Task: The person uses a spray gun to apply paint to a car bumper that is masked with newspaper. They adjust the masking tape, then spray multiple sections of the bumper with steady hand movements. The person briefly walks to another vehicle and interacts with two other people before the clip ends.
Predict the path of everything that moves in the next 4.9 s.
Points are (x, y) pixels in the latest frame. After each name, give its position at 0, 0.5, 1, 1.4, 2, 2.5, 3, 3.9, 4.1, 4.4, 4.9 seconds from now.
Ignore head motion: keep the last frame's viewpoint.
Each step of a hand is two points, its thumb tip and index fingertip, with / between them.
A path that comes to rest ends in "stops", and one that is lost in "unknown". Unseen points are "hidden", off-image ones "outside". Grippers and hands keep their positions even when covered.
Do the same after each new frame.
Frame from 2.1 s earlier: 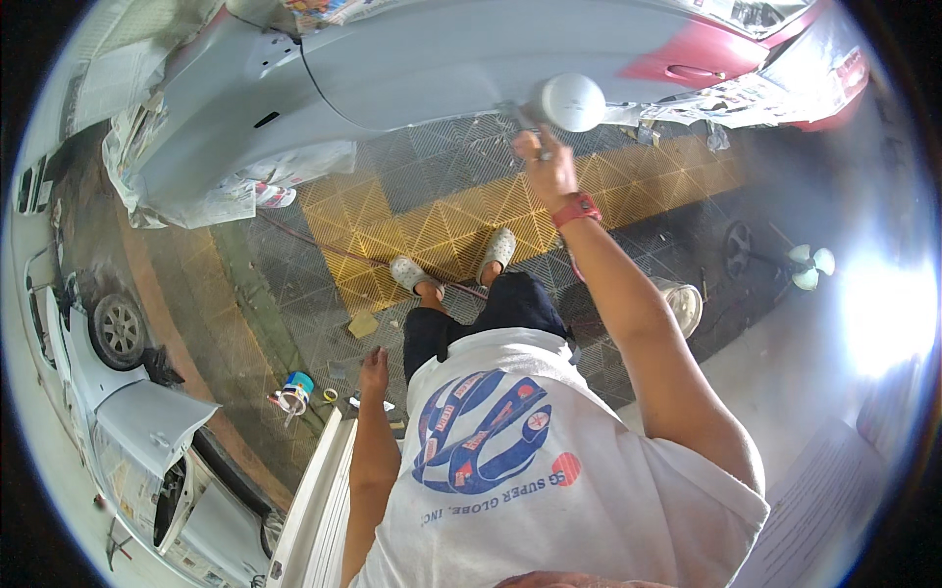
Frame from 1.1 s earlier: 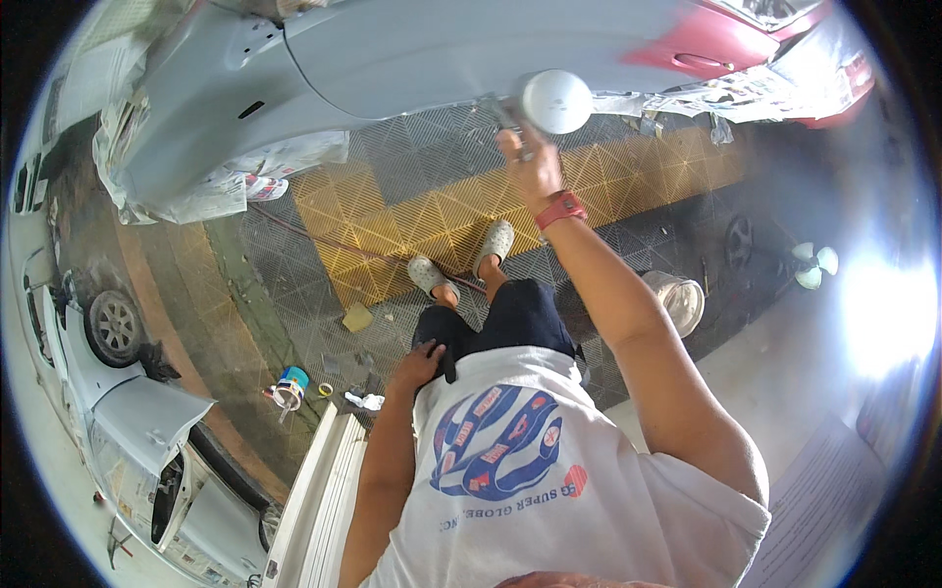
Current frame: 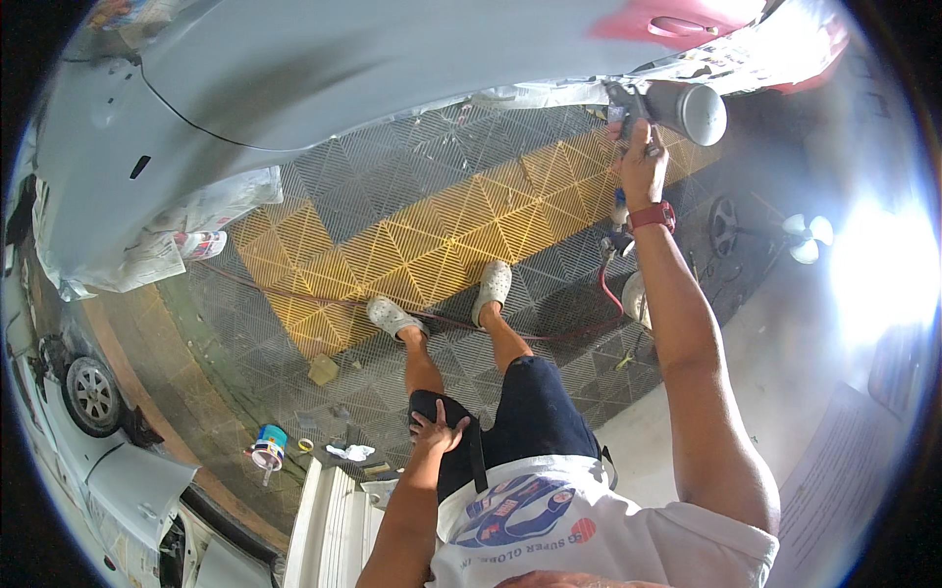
paint spray gun with white-lidded cup: (653, 112) (466, 158) (373, 169) (607, 123) (710, 110) (607, 125) (372, 191) (634, 117) (665, 108) (662, 108) (477, 164)
red air hose: (449, 322) (420, 324) (426, 313) (464, 295) (491, 290) (479, 278) (432, 292) (481, 269) (482, 272) (478, 275) (453, 262)
left hand: (468, 418)/(437, 401) (473, 420)/(437, 402) (468, 423)/(432, 403) (472, 422)/(434, 398) (487, 416)/(448, 397) (477, 415)/(444, 398) (467, 414)/(437, 400) (479, 411)/(446, 396) (485, 408)/(449, 397) (478, 409)/(445, 393) (471, 404)/(443, 396)
right hand: (635, 119)/(620, 129) (432, 179)/(433, 154) (358, 202)/(360, 176) (584, 141)/(573, 151) (706, 107)/(685, 109) (584, 135)/(577, 146) (353, 210)/(353, 195) (623, 123)/(610, 133) (658, 107)/(643, 115) (649, 102)/(636, 112) (452, 177)/(453, 163)

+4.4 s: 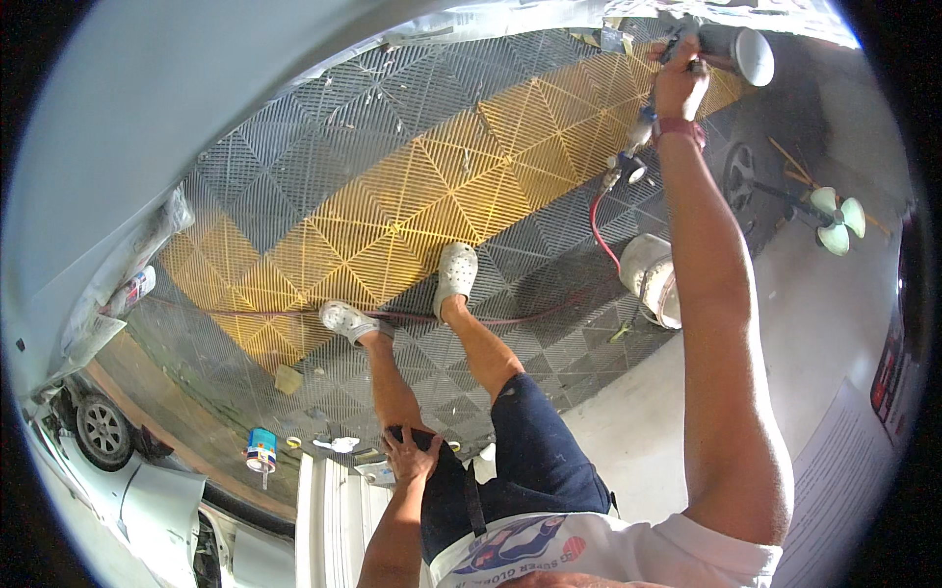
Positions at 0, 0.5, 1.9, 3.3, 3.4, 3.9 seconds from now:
paint spray gun with white-lidded cup: (704, 50) (368, 176) (670, 47) (253, 187) (326, 145) (614, 41)
red air hose: (412, 316) (356, 341) (455, 312) (386, 333) (400, 328) (452, 307)
left hand: (441, 442)/(405, 422) (433, 438)/(402, 425) (464, 430)/(432, 412) (462, 426)/(438, 416) stops
right hand: (684, 37)/(658, 49) (333, 205)/(332, 180) (658, 46)/(638, 53) (254, 221)/(261, 199) (310, 173)/(318, 152) (586, 51)/(589, 56)

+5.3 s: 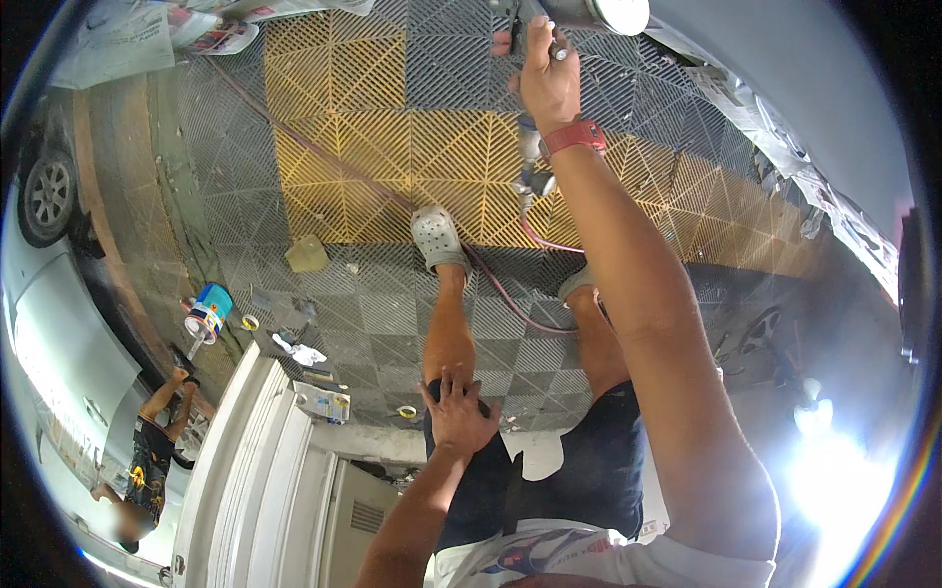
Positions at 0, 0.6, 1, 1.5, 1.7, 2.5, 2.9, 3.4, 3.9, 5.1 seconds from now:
paint spray gun with white-lidded cup: (567, 18) (490, 27) (486, 29) (476, 4) (593, 25) outside hidden hidden hidden hidden
red air hose: (503, 297) (455, 277) (429, 283) (309, 219) (276, 235) (205, 290) (94, 326) (56, 290) hidden hidden
left hand: (495, 405)/(474, 385) (466, 402)/(451, 382) (457, 398)/(443, 374) (461, 394)/(441, 367) (393, 399)/(375, 374) (274, 396)/(286, 388) (244, 389)/(259, 385) (192, 356)/(207, 348) (129, 295)/(145, 282) (97, 253)/(112, 245)
right hand: (535, 21)/(515, 31) (451, 33)/(477, 14) (436, 40)/(459, 18) (416, 33)/(418, 41) (491, 27)/(509, 20) outside unknown

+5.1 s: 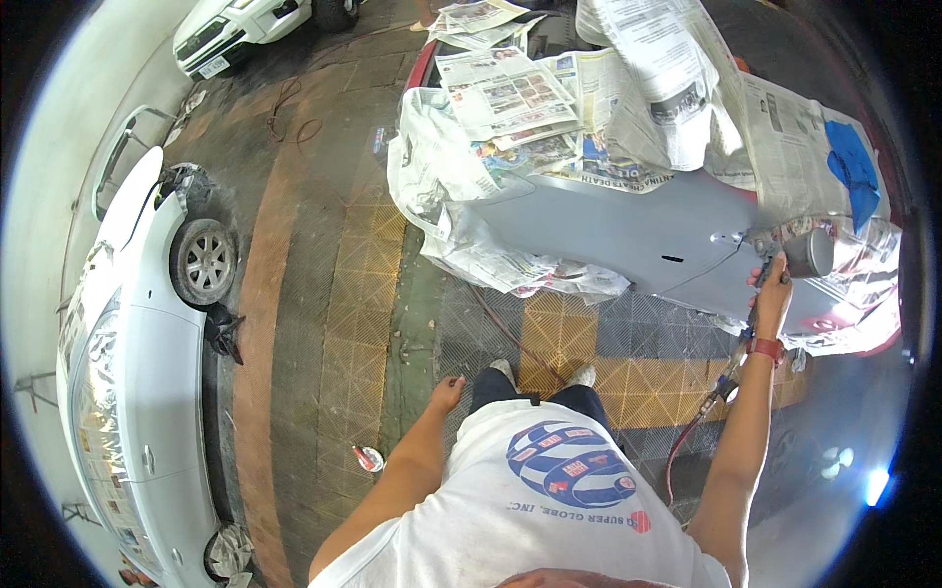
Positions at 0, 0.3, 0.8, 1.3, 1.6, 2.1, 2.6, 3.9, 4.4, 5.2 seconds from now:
paint spray gun with white-lidded cup: (783, 253) (734, 235) (771, 249) (743, 233) (788, 242) (758, 202) (784, 215) (727, 233) (633, 211) (701, 279)
red air hose: (671, 463) (658, 451) (658, 458) (662, 460) (678, 471) (662, 463) (678, 489) (642, 461) (604, 451) (655, 432)
left hand: (464, 377)/(455, 378) (461, 376)/(451, 378) (460, 381)/(451, 386) (461, 370)/(456, 372) (457, 382)/(447, 385) (459, 367)/(451, 369) (454, 383)/(447, 385) (450, 373)/(444, 378) (446, 370)/(441, 374) (454, 396)/(444, 400)
right hand: (776, 250)/(760, 262) (734, 236)/(713, 246) (760, 249)/(745, 261) (735, 233)/(718, 243) (772, 233)/(759, 242) (753, 190)/(735, 205) (769, 206)/(756, 225) (711, 228)/(698, 242) (607, 228)/(604, 228) (684, 288)/(673, 294)

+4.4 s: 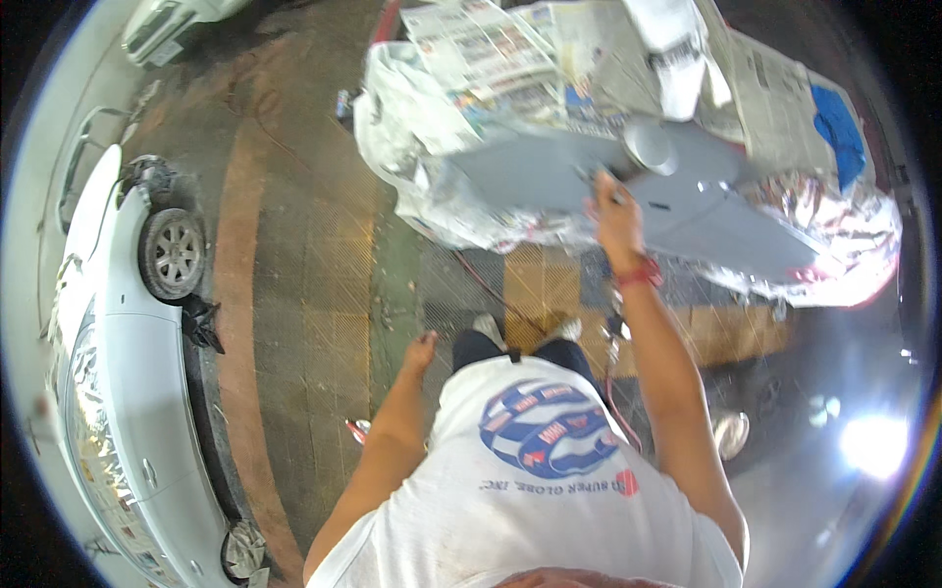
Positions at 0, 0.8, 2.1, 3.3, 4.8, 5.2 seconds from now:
paint spray gun with white-lidded cup: (626, 159) (695, 227) (573, 211) (414, 250) (330, 292) (250, 398)
red air hose: (612, 404) (658, 382) (571, 362) (633, 344) (616, 363) (605, 381)
left hand: (435, 332)/(429, 337) (446, 359)/(435, 364) (385, 355)/(382, 360) (436, 271)/(445, 278) (351, 301)/(369, 309) (258, 401)/(275, 406)
right hand: (600, 176)/(595, 176) (678, 236)/(667, 242) (552, 223)/(555, 218) (526, 343)/(523, 335) (521, 359)/(528, 356) (542, 365)/(555, 357)

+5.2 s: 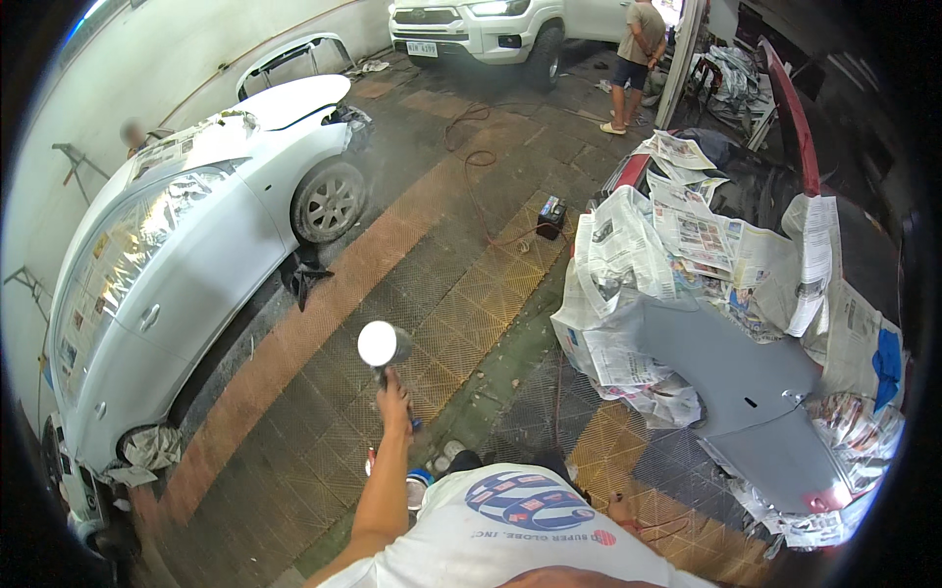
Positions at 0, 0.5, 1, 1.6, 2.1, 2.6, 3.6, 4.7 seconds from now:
paint spray gun with white-lidded cup: (381, 360) (311, 387) (320, 364) (329, 283) (345, 180) (371, 108) (363, 60) (339, 50)
red air hose: (648, 525) (537, 412) (492, 306) (472, 261) (455, 175) (445, 134) hidden hidden
left hand: (389, 369)/(397, 385) (315, 390)/(324, 403) (321, 362)/(328, 371) (336, 279)/(337, 290) (344, 180)/(343, 187) (369, 108)/(368, 112) (363, 62)/(364, 62) (342, 49)/(343, 51)
right hand: (609, 491)/(617, 492) (538, 373)/(539, 386) (504, 265)/(515, 277) (482, 245)/(502, 255) (448, 182)/(463, 190) (466, 142)/(478, 150) (439, 93)/(446, 98) (394, 63)/(401, 66)

